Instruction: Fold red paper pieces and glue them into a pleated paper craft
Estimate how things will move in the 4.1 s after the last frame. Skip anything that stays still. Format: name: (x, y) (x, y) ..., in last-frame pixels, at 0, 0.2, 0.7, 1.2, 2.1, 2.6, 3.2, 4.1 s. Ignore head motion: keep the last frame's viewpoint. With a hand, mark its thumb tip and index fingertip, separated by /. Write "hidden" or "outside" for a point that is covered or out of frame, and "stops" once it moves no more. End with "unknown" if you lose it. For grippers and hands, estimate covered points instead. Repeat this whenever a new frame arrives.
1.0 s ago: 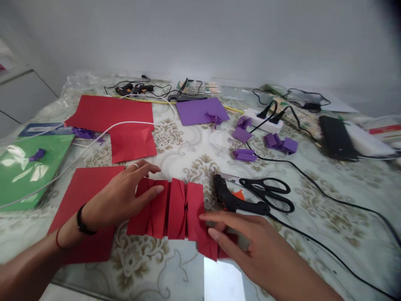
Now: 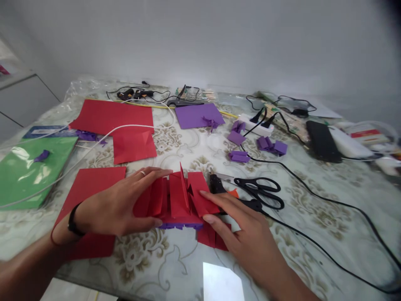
red and purple pleated paper craft: (170, 201) (171, 200) (174, 194) (171, 202) (186, 201) (168, 206) (170, 212) (165, 220)
left hand: (159, 218)/(172, 173) (161, 210)/(167, 170) (151, 195)/(160, 153) (159, 223)/(177, 176) (160, 217)/(170, 180) (156, 184)/(160, 171) (166, 204)/(179, 195) (160, 192)/(164, 191)
right hand: (206, 210)/(200, 192) (210, 206)/(201, 190) (222, 198)/(213, 184) (200, 217)/(191, 200) (212, 203)/(204, 193) (206, 200)/(203, 185) (191, 225)/(185, 214) (201, 248)/(194, 252)

